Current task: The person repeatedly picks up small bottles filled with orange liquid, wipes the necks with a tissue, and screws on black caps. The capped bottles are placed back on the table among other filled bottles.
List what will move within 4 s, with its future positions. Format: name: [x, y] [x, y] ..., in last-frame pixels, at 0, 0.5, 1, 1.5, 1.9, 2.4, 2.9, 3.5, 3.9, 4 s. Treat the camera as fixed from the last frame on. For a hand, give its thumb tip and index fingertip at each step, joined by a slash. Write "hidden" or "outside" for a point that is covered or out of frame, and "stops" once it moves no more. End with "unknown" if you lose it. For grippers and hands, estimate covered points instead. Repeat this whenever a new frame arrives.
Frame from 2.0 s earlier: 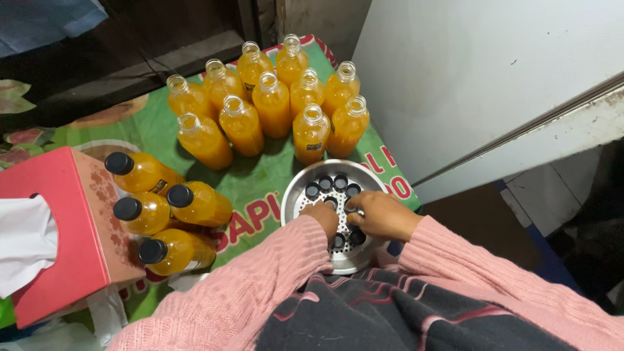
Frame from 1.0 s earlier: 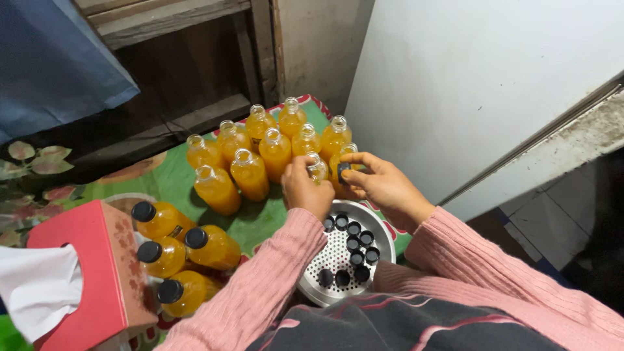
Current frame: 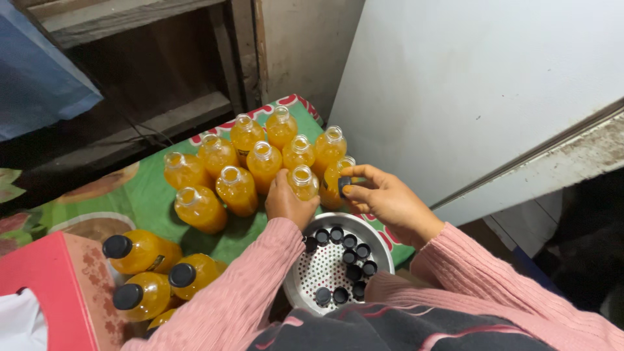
small bottle of orange liquid: [302, 185] [326, 194] [345, 212] [361, 214] [368, 209] [371, 210] [368, 211] [351, 245] [275, 310] [259, 315]
black bottle cap: [345, 186] [334, 165] [350, 195] [373, 187] [376, 182] [381, 189] [379, 196] [357, 227] [276, 273] [262, 281]
left hand: [318, 197]/[289, 170] [343, 209]/[309, 172] [365, 235]/[340, 182] [381, 242]/[358, 184] [389, 240]/[364, 182] [390, 245]/[369, 183] [388, 243]/[366, 185] [380, 281]/[342, 214] [252, 318]/[232, 261] [224, 317]/[209, 270]
right hand: [348, 190]/[340, 176] [343, 184]/[327, 153] [362, 220]/[333, 191] [362, 212]/[375, 187] [372, 229]/[376, 168] [372, 230]/[388, 182] [378, 227]/[372, 189] [349, 273]/[349, 235] [273, 329]/[260, 293] [260, 334]/[246, 299]

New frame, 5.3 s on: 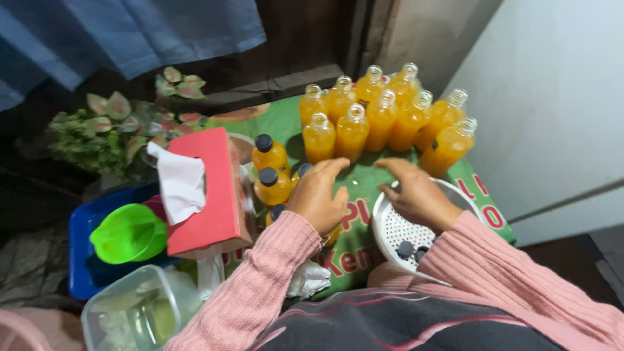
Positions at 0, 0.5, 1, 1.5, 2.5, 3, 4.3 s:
small bottle of orange liquid: [449, 148] [449, 148] [449, 148] [450, 137] [456, 136] [465, 124] [432, 173]
black bottle cap: hidden hidden [429, 226] [495, 146] [493, 139] [523, 119] [454, 154]
left hand: [342, 190]/[345, 162] [408, 199]/[413, 174] [442, 179]/[439, 153] [467, 153]/[442, 112] [478, 148]/[455, 114] [498, 135]/[468, 100] [448, 205]/[447, 139]
right hand: [378, 189]/[375, 165] [410, 249]/[393, 234] [428, 232]/[424, 218] [486, 152]/[487, 130] [488, 144]/[488, 127] [521, 128]/[508, 114] [441, 134]/[466, 134]

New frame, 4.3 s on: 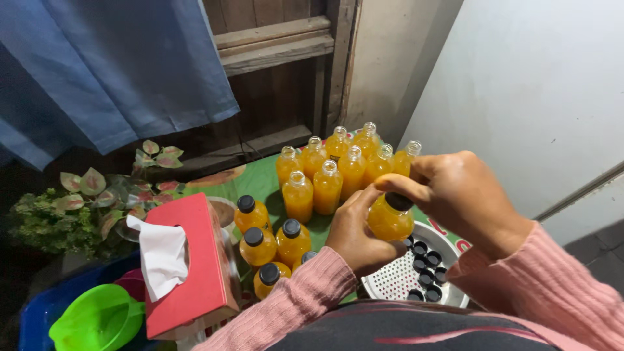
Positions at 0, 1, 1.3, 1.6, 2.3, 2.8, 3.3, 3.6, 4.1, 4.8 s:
small bottle of orange liquid: [390, 217] [394, 219] [387, 228] [380, 240] [345, 236] [315, 237] [310, 233] [303, 240] [296, 250] [304, 248]
black-capped bottle of orange liquid: [293, 242] [293, 242] [293, 242] [299, 244] [300, 239] [293, 228] [286, 225] stops
black bottle cap: [399, 199] [407, 199] [399, 208] [396, 210] [357, 209] [323, 218] [318, 224] [311, 227] [300, 241] [306, 239]
left hand: [403, 243]/[393, 187] [410, 248]/[393, 193] [394, 260]/[382, 201] [302, 236]/[309, 215] [291, 231]/[294, 221] [289, 219]/[288, 207] [323, 277]/[316, 261] [318, 277]/[317, 271] [324, 282]/[317, 277] [361, 230]/[348, 193]
right hand: [385, 183]/[406, 182] [398, 220]/[394, 188] [383, 226]/[388, 198] [378, 226]/[389, 199] [341, 224]/[350, 202] [312, 232]/[320, 214] [309, 236]/[312, 216] [304, 242]/[306, 222] [306, 253]/[292, 234] [385, 206]/[391, 176]

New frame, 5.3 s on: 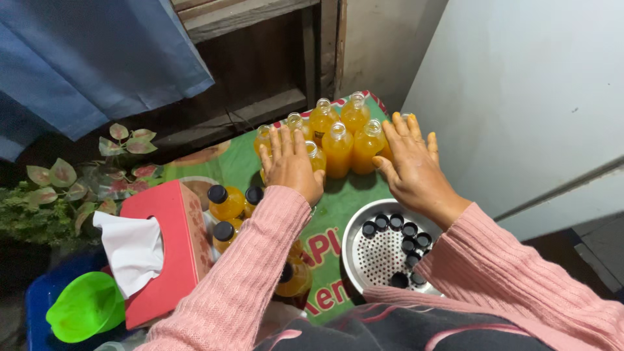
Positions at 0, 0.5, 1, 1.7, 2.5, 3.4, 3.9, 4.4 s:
small bottle of orange liquid: [392, 139] [392, 139] [395, 145] [405, 138] [361, 176] [361, 201] [360, 205] [358, 212]
black bottle cap: hidden hidden hidden hidden [400, 278] [385, 241] [365, 196] [329, 253]
left hand: [322, 174]/[296, 128] [363, 164]/[341, 119] [379, 172]/[363, 130] [399, 173]/[370, 125] [380, 199]/[346, 155] [374, 235]/[343, 184] [375, 246]/[346, 190] [367, 258]/[342, 198]
right hand: [377, 161]/[386, 122] [389, 150]/[394, 114] [398, 139]/[399, 111] [408, 124]/[412, 105] [394, 161]/[388, 165] [391, 261]/[391, 254] [400, 171]/[389, 147] [372, 220]/[367, 194]

